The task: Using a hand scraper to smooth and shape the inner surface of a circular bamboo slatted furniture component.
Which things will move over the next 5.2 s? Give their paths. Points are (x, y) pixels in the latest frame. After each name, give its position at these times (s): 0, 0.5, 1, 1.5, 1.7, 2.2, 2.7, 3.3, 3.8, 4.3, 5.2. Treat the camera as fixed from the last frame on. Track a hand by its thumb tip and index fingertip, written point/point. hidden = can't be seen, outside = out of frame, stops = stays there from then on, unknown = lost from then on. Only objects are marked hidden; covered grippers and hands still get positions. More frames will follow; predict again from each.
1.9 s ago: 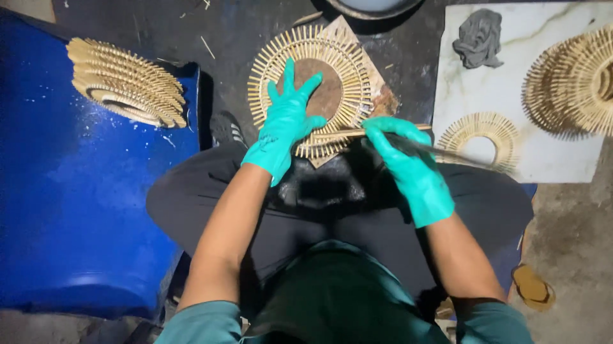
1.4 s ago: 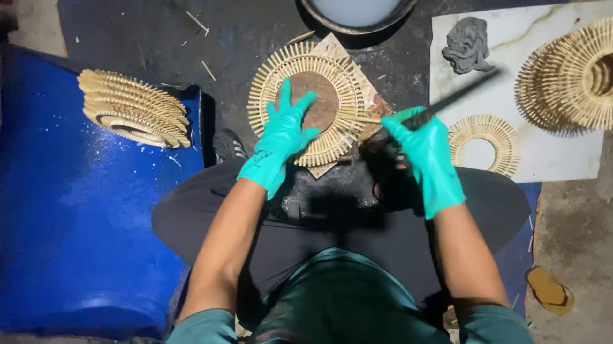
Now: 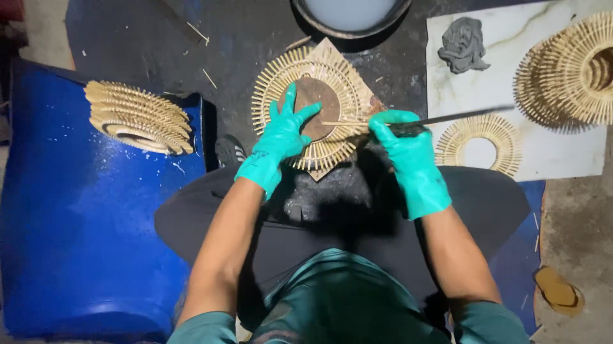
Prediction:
long dark metal scraper blade: (445, 118) (422, 84) (449, 112) (455, 99) (429, 84) (417, 91) (416, 81) (413, 77) (408, 75) (409, 70) (426, 69)
thin bamboo stick: (362, 123) (381, 120) (374, 109) (387, 113) (386, 118) (384, 125) (387, 118) (385, 111) (384, 109) (385, 106) hidden
left hand: (310, 142)/(319, 104) (318, 142)/(319, 96) (322, 137)/(315, 93) (320, 137)/(316, 97) (324, 137)/(314, 92) (317, 141)/(317, 99) (321, 142)/(314, 93) (324, 144)/(316, 91) (321, 146)/(313, 93) (322, 145)/(316, 94) (253, 121)/(247, 116)
right hand: (377, 122)/(381, 117) (381, 118)/(388, 111) (386, 115)/(389, 112) (394, 115)/(397, 118) (390, 115)/(399, 117) (384, 119)/(392, 112) (384, 114)/(395, 112) (381, 107)/(396, 99) (379, 107)/(395, 103) (380, 103)/(398, 97) (391, 98)/(409, 106)

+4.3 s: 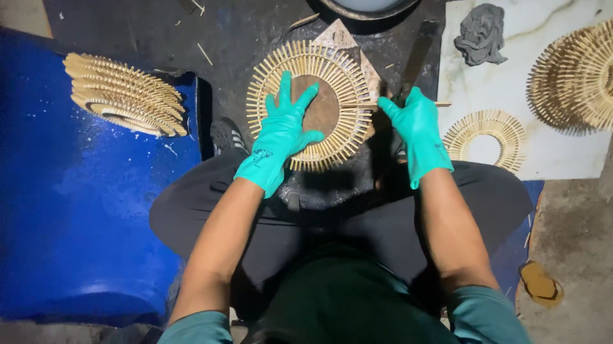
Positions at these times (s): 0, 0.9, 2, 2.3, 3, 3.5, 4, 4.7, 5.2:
round bamboo slatted ring: (309, 105) (313, 107) (303, 109) (326, 92) (343, 99) (297, 96) (296, 93) (299, 86) (297, 86)
brown wooden disc mould: (309, 106) (313, 111) (304, 110) (350, 95) (338, 99) (297, 96) (297, 94) (299, 86) (297, 86)
long dark metal scraper blade: (414, 69) (430, 68) (387, 109) (389, 67) (415, 145) (406, 213) (382, 178) (374, 174) (381, 170)
left hand: (319, 143)/(315, 88) (246, 113)/(240, 107) (246, 115)/(256, 119) (286, 103)/(301, 91) (344, 104)/(338, 88) (320, 126)/(311, 61) (316, 131)/(319, 66) (326, 119)/(324, 59) (323, 123)/(326, 66)
right hand: (381, 102)/(400, 96) (392, 95)/(409, 104) (376, 88)/(378, 95) (367, 87)/(363, 83) (435, 99)/(419, 103) (411, 169)/(413, 143) (383, 157)/(378, 138) (377, 154)/(374, 136) (380, 149)/(377, 132)

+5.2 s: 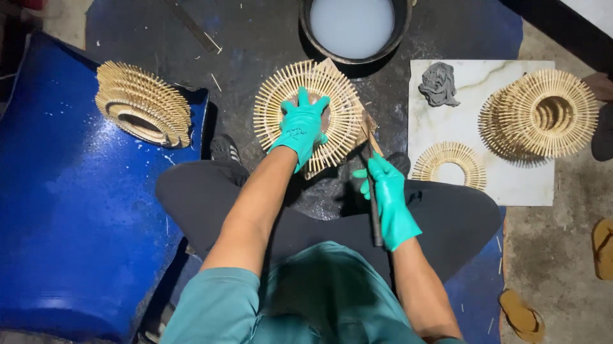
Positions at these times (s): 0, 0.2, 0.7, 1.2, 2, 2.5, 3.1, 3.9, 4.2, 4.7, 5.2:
left hand: (325, 143)/(328, 102) (327, 138)/(325, 100) (322, 141)/(326, 100) (324, 138)/(317, 93) (320, 141)/(321, 97) (323, 137)/(319, 99) (318, 140)/(312, 93) (316, 135)/(314, 93) (318, 137)/(312, 92) (315, 135)/(313, 95) (311, 137)/(317, 99)

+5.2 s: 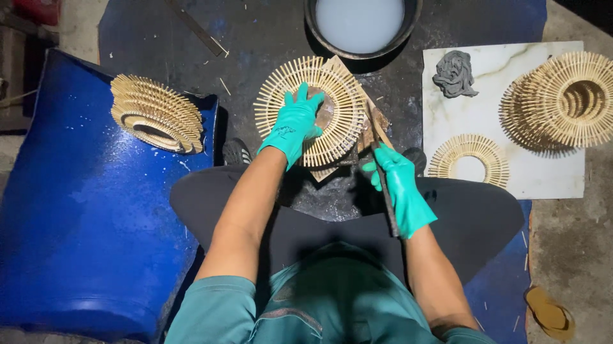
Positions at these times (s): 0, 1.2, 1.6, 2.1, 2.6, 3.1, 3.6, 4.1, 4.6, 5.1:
long dark metal scraper blade: (382, 172) (383, 176) (384, 167) (384, 168) (383, 170) (381, 180) (374, 180) (372, 183) (372, 181) (376, 178)
left hand: (317, 136)/(322, 95) (311, 134)/(322, 97) (317, 135)/(317, 94) (320, 128)/(315, 90) (322, 123)/(311, 89) (326, 119)/(301, 90) (314, 124)/(301, 94) (317, 126)/(294, 89) (320, 125)/(303, 87) (320, 128)/(309, 88)
right hand: (378, 151)/(372, 149) (378, 156)/(376, 149) (378, 149)/(378, 139) (378, 150)/(376, 140) (378, 154)/(375, 145) (377, 162)/(375, 153) (372, 162)/(372, 153) (371, 161)/(367, 153) (372, 161)/(368, 153) (375, 156)/(371, 150)

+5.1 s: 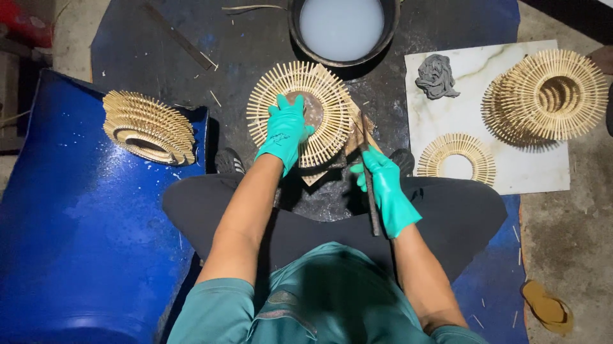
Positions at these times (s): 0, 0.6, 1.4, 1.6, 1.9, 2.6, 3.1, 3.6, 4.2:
left hand: (312, 133)/(299, 97) (315, 131)/(308, 97) (313, 132)/(296, 95) (314, 129)/(292, 95) (314, 126)/(295, 94) (314, 130)/(301, 95) (311, 131)/(305, 96) (311, 132)/(310, 98) (314, 129)/(313, 104)

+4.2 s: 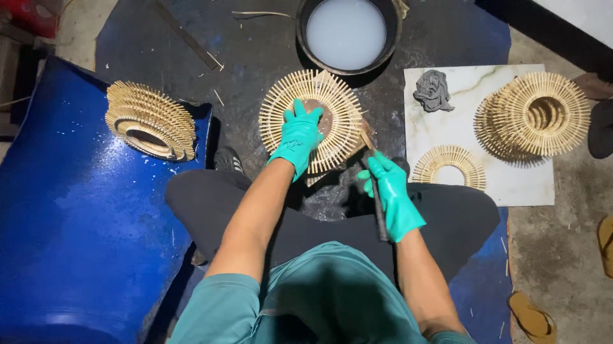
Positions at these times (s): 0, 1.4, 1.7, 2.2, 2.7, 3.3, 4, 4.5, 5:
round bamboo slatted ring: (311, 121) (310, 123) (311, 124) (310, 124) (305, 119) (303, 114) (301, 114) (282, 100) (420, 105)
long dark metal scraper blade: (376, 182) (379, 178) (377, 177) (378, 177) (379, 176) (374, 174) (409, 96) (361, 63) (417, 50)
left hand: (320, 135)/(321, 111) (319, 139)/(315, 108) (311, 142)/(301, 108) (304, 144)/(303, 109) (312, 133)/(303, 114) (312, 136)/(313, 124) (287, 142)/(287, 136) (287, 142)/(288, 135) (331, 137)/(330, 130)
right hand: (372, 161)/(371, 153) (373, 159)/(373, 150) (370, 159)/(370, 150) (370, 157)/(369, 149) (374, 154)/(375, 146) (370, 151)/(371, 145) (381, 122)/(381, 111) (331, 87)/(339, 74) (400, 89)/(400, 72)

